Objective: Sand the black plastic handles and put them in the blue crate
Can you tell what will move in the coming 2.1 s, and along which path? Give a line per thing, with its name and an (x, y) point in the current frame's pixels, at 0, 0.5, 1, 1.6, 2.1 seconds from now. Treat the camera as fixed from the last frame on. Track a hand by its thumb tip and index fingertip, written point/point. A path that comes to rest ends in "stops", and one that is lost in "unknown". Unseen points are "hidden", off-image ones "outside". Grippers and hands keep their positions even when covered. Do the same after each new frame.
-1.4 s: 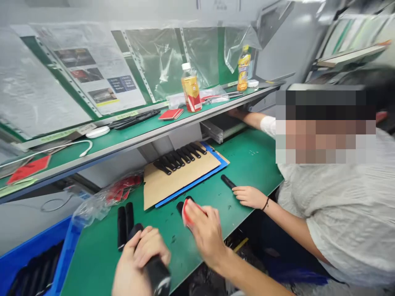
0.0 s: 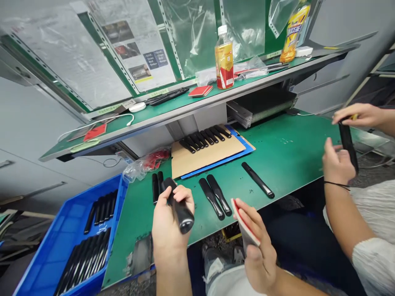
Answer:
black plastic handle: (178, 205) (183, 203) (179, 204) (165, 205) (144, 212)
red and grey sanding pad: (245, 224) (230, 219) (206, 229) (207, 213) (208, 186)
left hand: (175, 188)/(173, 189) (178, 190)/(174, 197) (170, 189)/(168, 196) (157, 194)/(153, 202) (141, 189)/(140, 189)
right hand: (248, 248)/(237, 215) (229, 240)/(229, 205) (212, 227)/(206, 209) (208, 220)/(201, 206) (205, 197)/(199, 187)

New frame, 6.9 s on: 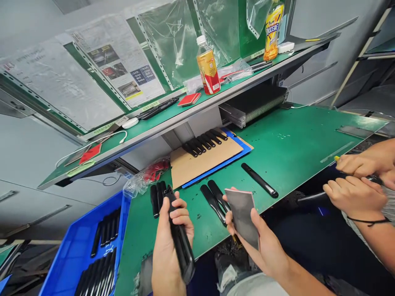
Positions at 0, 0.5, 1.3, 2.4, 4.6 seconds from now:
black plastic handle: (179, 234) (189, 214) (202, 220) (187, 218) (177, 206)
red and grey sanding pad: (243, 216) (241, 225) (238, 243) (221, 232) (193, 268)
left hand: (169, 202)/(177, 193) (185, 195)/(186, 190) (194, 194)/(195, 198) (175, 200)/(175, 207) (172, 196)/(171, 195)

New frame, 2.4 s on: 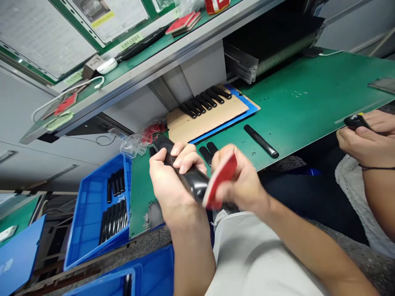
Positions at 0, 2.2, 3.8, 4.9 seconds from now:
black plastic handle: (183, 169) (173, 160) (140, 172) hidden
red and grey sanding pad: (220, 179) (195, 214) hidden (179, 117)
left hand: (166, 149)/(167, 157) (165, 149)/(164, 147) (163, 160)/(161, 155) unknown
right hand: (217, 184)/(226, 162) (194, 231)/(180, 230) unknown

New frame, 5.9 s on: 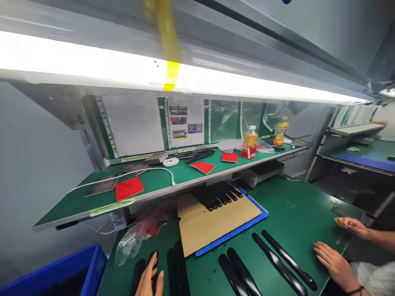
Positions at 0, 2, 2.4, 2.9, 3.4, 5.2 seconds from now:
black plastic handle: (204, 201) (204, 201) (204, 201) (200, 212) (195, 224) outside
red and grey sanding pad: (230, 157) outside hidden hidden hidden outside
right hand: (328, 245)/(326, 236) (332, 227)/(321, 219) (358, 220)/(351, 212) outside (345, 250)/(332, 236) outside

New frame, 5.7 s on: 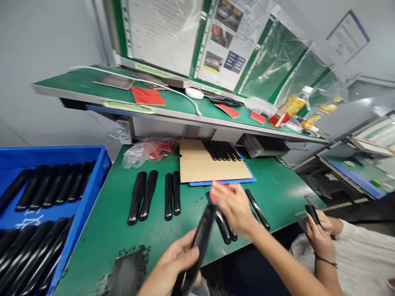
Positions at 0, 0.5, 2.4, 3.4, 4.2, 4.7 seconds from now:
black plastic handle: (196, 251) (166, 224) (155, 238) (116, 201) (125, 195) (125, 195)
red and grey sanding pad: (220, 193) (217, 252) (200, 223) (214, 261) (216, 244) (261, 235)
left hand: (199, 255)/(203, 235) (166, 205)/(169, 199) (168, 207)/(165, 211) (133, 189)/(126, 186) (169, 192)/(161, 185) (218, 223)/(220, 212)
right hand: (225, 200)/(216, 192) (227, 254)/(218, 232) (204, 233)/(199, 213) (212, 280)/(209, 251) (217, 247)/(210, 233) (258, 238)/(261, 229)

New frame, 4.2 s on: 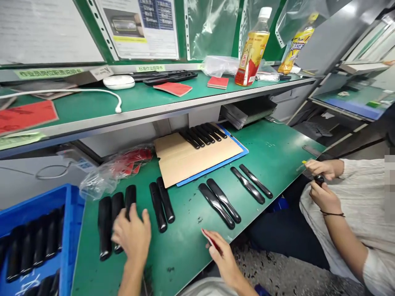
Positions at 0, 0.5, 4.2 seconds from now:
black plastic handle: (190, 139) (190, 139) (233, 266)
red and grey sanding pad: (211, 241) (259, 209) (287, 254)
left hand: (147, 208)/(137, 203) (214, 214)/(214, 201) (265, 275)/(237, 238)
right hand: (211, 244)/(204, 231) (256, 214)/(259, 202) (305, 273)/(279, 257)

